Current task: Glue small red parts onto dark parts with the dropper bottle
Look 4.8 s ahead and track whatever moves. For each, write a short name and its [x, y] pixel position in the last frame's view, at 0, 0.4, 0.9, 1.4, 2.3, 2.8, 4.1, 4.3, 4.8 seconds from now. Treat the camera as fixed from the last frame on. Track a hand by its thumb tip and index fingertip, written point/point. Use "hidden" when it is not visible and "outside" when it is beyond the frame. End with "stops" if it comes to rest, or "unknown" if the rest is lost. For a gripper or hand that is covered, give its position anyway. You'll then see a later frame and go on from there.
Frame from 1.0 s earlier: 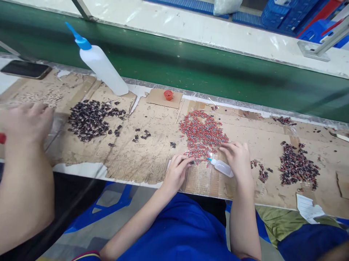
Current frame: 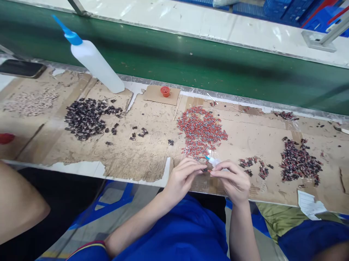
small clear dropper bottle with teal tip: [215, 163] [215, 163] [215, 163] [215, 163] [215, 163] [227, 168] [214, 170] stops
small dark part: [205, 170] [212, 180] [218, 186] [217, 184] hidden hidden hidden hidden hidden
small dark part: [171, 142] [171, 142] [171, 142] [171, 142] hidden hidden [193, 167] stops
small red part: [209, 173] [215, 181] [219, 187] [219, 184] hidden hidden hidden hidden hidden
left hand: [201, 171]/[209, 168] [212, 179]/[217, 180] [221, 185]/[223, 185] [216, 183]/[219, 183] [185, 154]/[188, 144] [169, 142]/[175, 140] [190, 168]/[192, 166] stops
right hand: [216, 172]/[208, 175] [224, 181]/[213, 185] [228, 185]/[216, 188] [221, 188]/[218, 184] [237, 172]/[241, 165] [222, 173]/[227, 165] [211, 167]/[210, 166] stops

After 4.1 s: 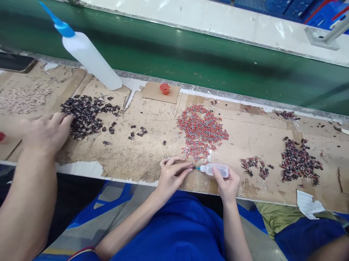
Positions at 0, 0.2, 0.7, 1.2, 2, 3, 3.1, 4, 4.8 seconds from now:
small clear dropper bottle with teal tip: [215, 170] [216, 169] [215, 170] [220, 175] [213, 180] hidden hidden [224, 182] [238, 175]
small dark part: [194, 167] [194, 167] [194, 167] [194, 167] [188, 162] [202, 175] [203, 175] hidden hidden
small dark part: [164, 143] [164, 143] [164, 143] [164, 143] [164, 143] [164, 143] [164, 143] [164, 143] [180, 152]
left hand: [190, 168]/[192, 166] [190, 168]/[192, 167] [190, 168]/[192, 167] [190, 168]/[192, 166] [184, 164]/[187, 162] [200, 176]/[205, 175] [201, 177]/[206, 176] [166, 144]/[164, 140] [182, 154]/[180, 150]
right hand: [212, 167]/[210, 166] [213, 166]/[211, 166] [213, 167]/[210, 167] [219, 174]/[223, 168] [208, 158]/[206, 161] [204, 176]/[206, 177] [205, 178]/[207, 178] [222, 185]/[225, 169] [239, 175]/[234, 167]

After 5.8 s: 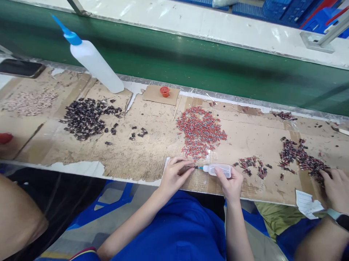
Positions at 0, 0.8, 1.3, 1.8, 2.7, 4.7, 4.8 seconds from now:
small clear dropper bottle with teal tip: [218, 170] [216, 170] [224, 168] stops
small dark part: [196, 167] [196, 167] [195, 166] [194, 168] [204, 171] hidden hidden
left hand: [193, 168]/[194, 164] [192, 168]/[194, 165] [193, 168]/[197, 166] [191, 167]/[194, 167] [198, 170]/[205, 169] [144, 136]/[119, 121] [136, 135]/[96, 118]
right hand: [215, 167]/[214, 167] [214, 167]/[214, 168] [223, 169]/[228, 160] [216, 141]/[217, 143] [205, 172]/[202, 171] [257, 162]/[265, 158] [257, 162]/[265, 158]

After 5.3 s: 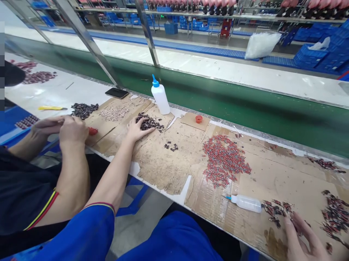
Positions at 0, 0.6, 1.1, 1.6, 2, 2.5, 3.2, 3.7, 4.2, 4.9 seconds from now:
small clear dropper bottle with teal tip: [246, 203] [246, 203] [246, 203] [247, 205] [252, 206] [281, 224] [241, 209] [237, 207] [237, 206] [245, 205]
handful of dark parts: [142, 125] [146, 130] [193, 172] [193, 172] [187, 174] stops
left hand: [154, 128]/[148, 120] [154, 131]/[154, 129] [197, 175]/[197, 175] [201, 175]/[200, 167] [199, 166]/[200, 168] [205, 178]/[205, 180] [211, 200]/[214, 198] [212, 200]/[213, 200] [212, 199]/[212, 199] [210, 200]/[213, 196]
right hand: [286, 214]/[293, 214] [284, 221]/[286, 217] [261, 222]/[266, 207] [243, 212]/[246, 197] [248, 210]/[250, 201] [280, 223]/[276, 213] [236, 204]/[234, 203] [233, 202]/[231, 202] [234, 202]/[231, 202] [241, 205]/[246, 200]

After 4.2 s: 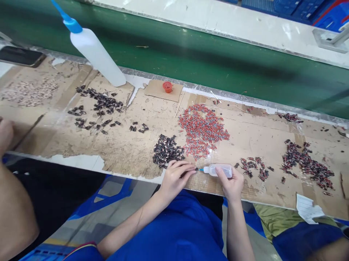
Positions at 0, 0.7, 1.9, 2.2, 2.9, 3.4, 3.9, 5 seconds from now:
small clear dropper bottle with teal tip: [218, 170] [225, 167] [209, 178] [209, 178] hidden hidden [224, 181] [237, 178]
small dark part: [196, 169] [196, 169] [198, 165] [201, 163] [206, 159] [210, 157] hidden hidden
small red part: hidden hidden [204, 163] [202, 163] [208, 158] [210, 157] hidden hidden
left hand: [195, 169]/[196, 169] [193, 170]/[196, 167] [195, 169]/[201, 164] [197, 166]/[202, 164] [205, 164]/[207, 160] [208, 160]/[211, 158] [182, 146]/[187, 145] [178, 161]/[186, 162]
right hand: [216, 167]/[214, 167] [223, 168]/[226, 162] [208, 164]/[205, 162] [205, 162]/[203, 162] [208, 161]/[206, 161] [213, 162]/[209, 159] [219, 179]/[230, 162] [230, 179]/[235, 171]

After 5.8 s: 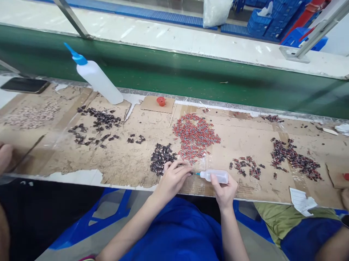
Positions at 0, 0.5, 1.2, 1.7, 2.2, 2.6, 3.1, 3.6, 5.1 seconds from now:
small clear dropper bottle with teal tip: [215, 176] [211, 174] [211, 174] [216, 171] [206, 168] [206, 168] [206, 168] [206, 168] [216, 167]
small dark part: [192, 173] [192, 172] [191, 172] [190, 171] [187, 167] [187, 160] [194, 162] [195, 165] hidden
small red part: hidden hidden hidden hidden [206, 152] [201, 155] [195, 162] [196, 165] hidden
left hand: [188, 172]/[194, 170] [188, 170]/[192, 172] [189, 168]/[191, 171] [187, 170]/[192, 171] [183, 167]/[188, 168] [183, 159]/[187, 158] [189, 162]/[194, 163] [192, 167]/[196, 166] [174, 151]/[178, 153]
right hand: [210, 174]/[210, 174] [206, 173]/[206, 173] [208, 172]/[206, 173] [217, 172]/[224, 164] [208, 149]/[207, 153] [204, 158]/[199, 155] [197, 165]/[194, 164] [199, 168]/[193, 166] [221, 174]/[224, 159]

